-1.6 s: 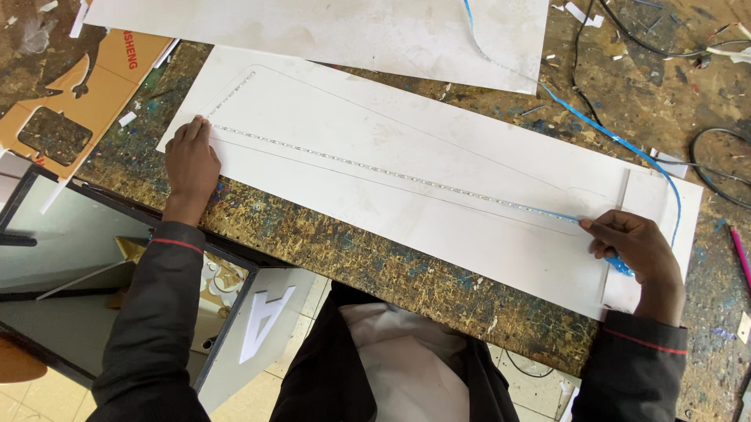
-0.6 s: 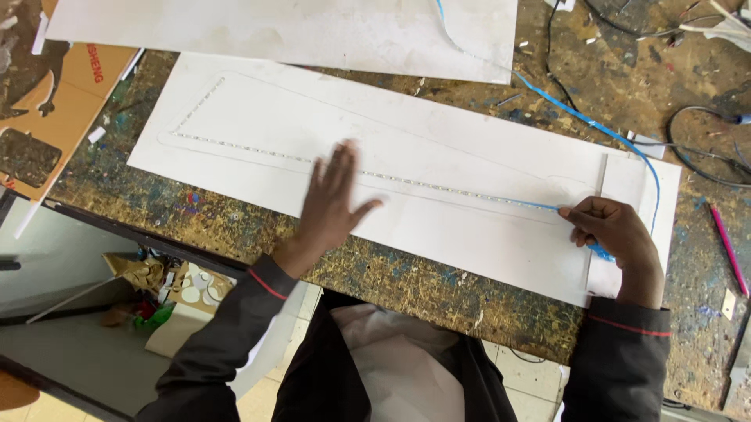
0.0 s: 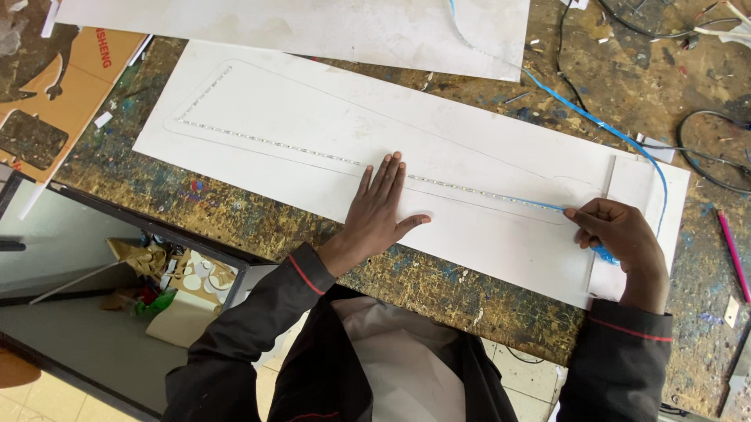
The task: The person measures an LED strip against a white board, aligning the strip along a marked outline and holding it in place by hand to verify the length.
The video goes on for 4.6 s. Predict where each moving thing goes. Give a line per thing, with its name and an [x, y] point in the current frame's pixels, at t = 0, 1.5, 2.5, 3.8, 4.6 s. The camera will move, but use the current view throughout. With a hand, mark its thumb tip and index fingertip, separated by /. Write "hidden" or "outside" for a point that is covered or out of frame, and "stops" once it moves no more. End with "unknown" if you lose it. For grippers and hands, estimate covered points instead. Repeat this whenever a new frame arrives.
LED strip with blue backing: [536, 205] [539, 206] [549, 207] [563, 202] [579, 221]
left hand: [427, 220]/[403, 163] [471, 241]/[455, 179] [525, 260]/[516, 200] stops
right hand: [567, 213]/[577, 225] [568, 216]/[583, 228] [580, 215]/[581, 221] [648, 203]/[641, 210] [657, 226]/[670, 214]

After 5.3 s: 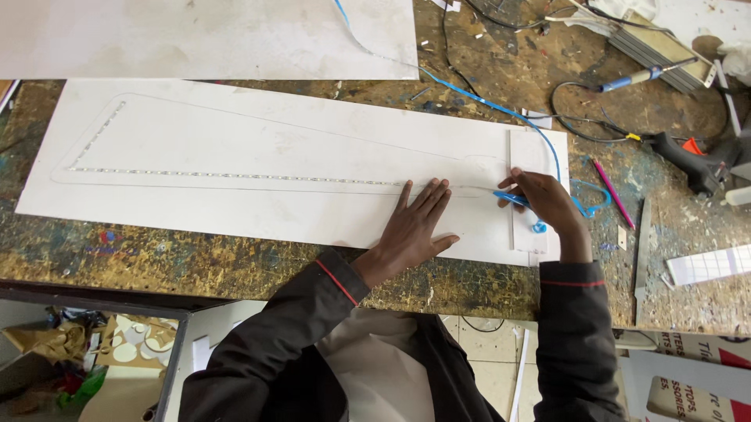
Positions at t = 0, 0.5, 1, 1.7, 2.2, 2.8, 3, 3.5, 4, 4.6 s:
LED strip with blue backing: [493, 192] [481, 187] [482, 190] [489, 189] [512, 193] [519, 194] [527, 194] [512, 187] stops
left hand: [460, 239]/[449, 192] [467, 248]/[460, 197] [482, 242]/[474, 197] [491, 237]/[481, 194] [485, 194]/[487, 194] [491, 193]/[499, 190] [501, 193]/[504, 188] [497, 185]/[496, 189] [498, 190]/[498, 189] [500, 190]/[505, 183]
right hand: [512, 171]/[499, 186] [488, 185]/[489, 191] [490, 190]/[492, 190] [495, 187]/[495, 186] [534, 194]/[537, 184] [681, 220]/[698, 206] [551, 186]/[559, 175] [519, 188]/[520, 182] [536, 176]/[524, 197] [521, 188]/[523, 182]

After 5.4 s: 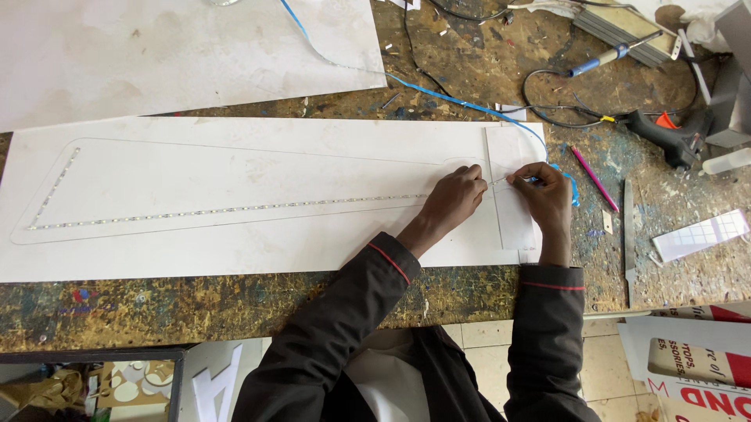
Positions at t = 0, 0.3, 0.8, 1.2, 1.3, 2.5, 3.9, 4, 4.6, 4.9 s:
LED strip with blue backing: [498, 181] [499, 182] [501, 184] [500, 180] [499, 182] [498, 180] [485, 189] [485, 190] [491, 189] [490, 186]
left hand: [479, 189]/[482, 192] [480, 188]/[483, 189] [485, 192]/[485, 185] [488, 183]/[482, 187] [486, 185]/[483, 189] [489, 181]/[486, 179] [465, 191]/[475, 189] [467, 200]/[477, 187] [481, 214]/[479, 191] [489, 226]/[482, 192]
right hand: [507, 179]/[517, 176] [513, 183]/[516, 177] [510, 187]/[519, 181] [502, 184]/[514, 179] [500, 186]/[511, 182] [506, 182]/[512, 179] [489, 198]/[485, 191] [491, 198]/[488, 192] [496, 191]/[496, 185] [497, 189]/[496, 176]

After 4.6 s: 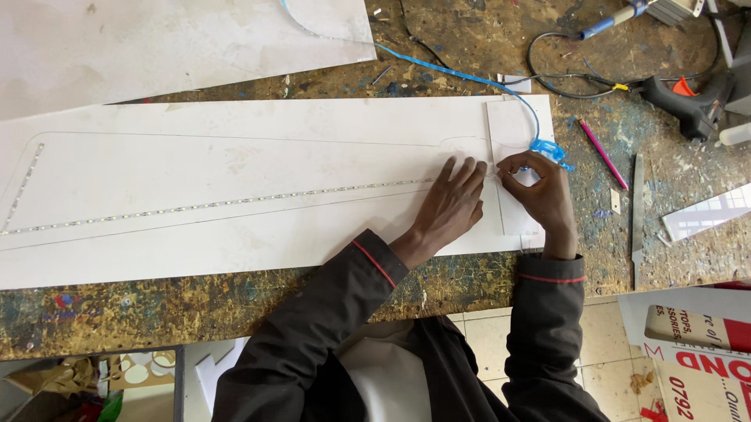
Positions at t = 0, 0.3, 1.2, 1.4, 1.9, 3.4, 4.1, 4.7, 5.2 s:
LED strip with blue backing: [493, 173] [492, 170] [492, 169] [494, 169] [499, 164] [512, 163] [522, 157] [524, 157] [545, 151]
left hand: [482, 200]/[480, 175] [491, 213]/[484, 176] [474, 174]/[481, 156] [475, 172]/[481, 164] [484, 174]/[483, 166] [498, 186]/[505, 167] [497, 186]/[502, 168] [504, 176]/[504, 164] [518, 156]/[515, 155]
right hand: [498, 176]/[498, 169] [499, 173]/[499, 160] [504, 167]/[507, 152] [506, 166]/[509, 155] [511, 160]/[524, 146] [521, 159]/[529, 146] [545, 144]/[547, 141] [538, 163]/[541, 156] [576, 152]/[575, 148]

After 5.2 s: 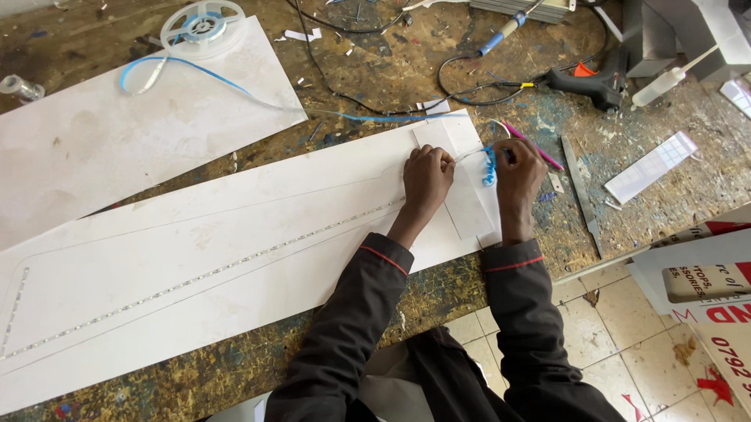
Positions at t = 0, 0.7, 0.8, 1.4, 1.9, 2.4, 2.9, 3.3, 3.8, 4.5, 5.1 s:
LED strip with blue backing: [472, 154] [458, 157] [457, 155] [449, 147] [473, 99] [434, 102] [408, 98] [408, 111] [422, 123] [357, 162] [360, 144]
left hand: [451, 164]/[449, 164] [451, 162]/[450, 159] [448, 159]/[448, 159] [443, 151]/[434, 141] [449, 98]/[445, 100] [406, 54]/[406, 59] [384, 95]/[387, 89] [375, 124]/[395, 95] [413, 98]/[426, 92] [354, 102]/[382, 135] [340, 118]/[355, 116]
right hand: [496, 147]/[494, 144] [465, 168]/[466, 168] [461, 166]/[463, 162] [454, 158]/[460, 157] [446, 155]/[457, 165] [442, 154]/[472, 131] [438, 141]/[433, 132] [455, 115]/[444, 110] [437, 122]/[422, 120] outside outside/[296, 405]

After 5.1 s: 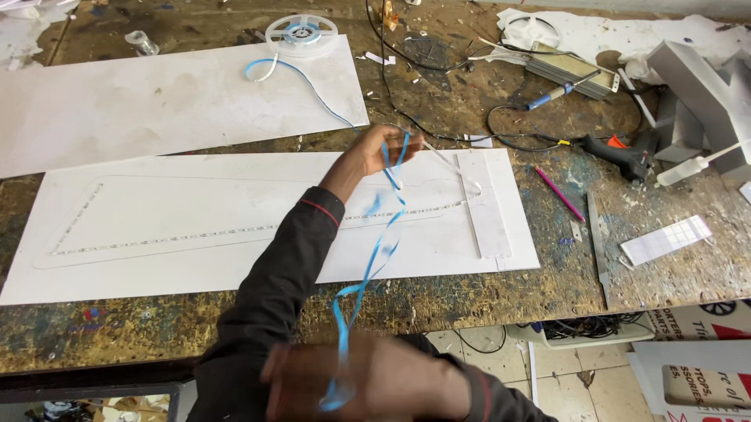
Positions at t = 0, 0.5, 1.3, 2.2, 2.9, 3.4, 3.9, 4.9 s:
LED strip with blue backing: [425, 144] [425, 141] [381, 150] [301, 175] [327, 179] [337, 182] [328, 182] [329, 176]
left hand: [403, 128]/[415, 130] [421, 145]/[422, 126] [278, 124]/[284, 124] [61, 160]/[35, 133] [471, 171]/[456, 182] [466, 170]/[466, 173] [464, 168]/[461, 183] [457, 179]/[455, 186]
right hand: [336, 366]/[324, 343] [456, 178]/[467, 150] [481, 176]/[481, 174] [473, 182]/[474, 179] [464, 178]/[466, 177] [488, 164]/[475, 170] [471, 185]/[469, 176] [477, 181]/[479, 182]

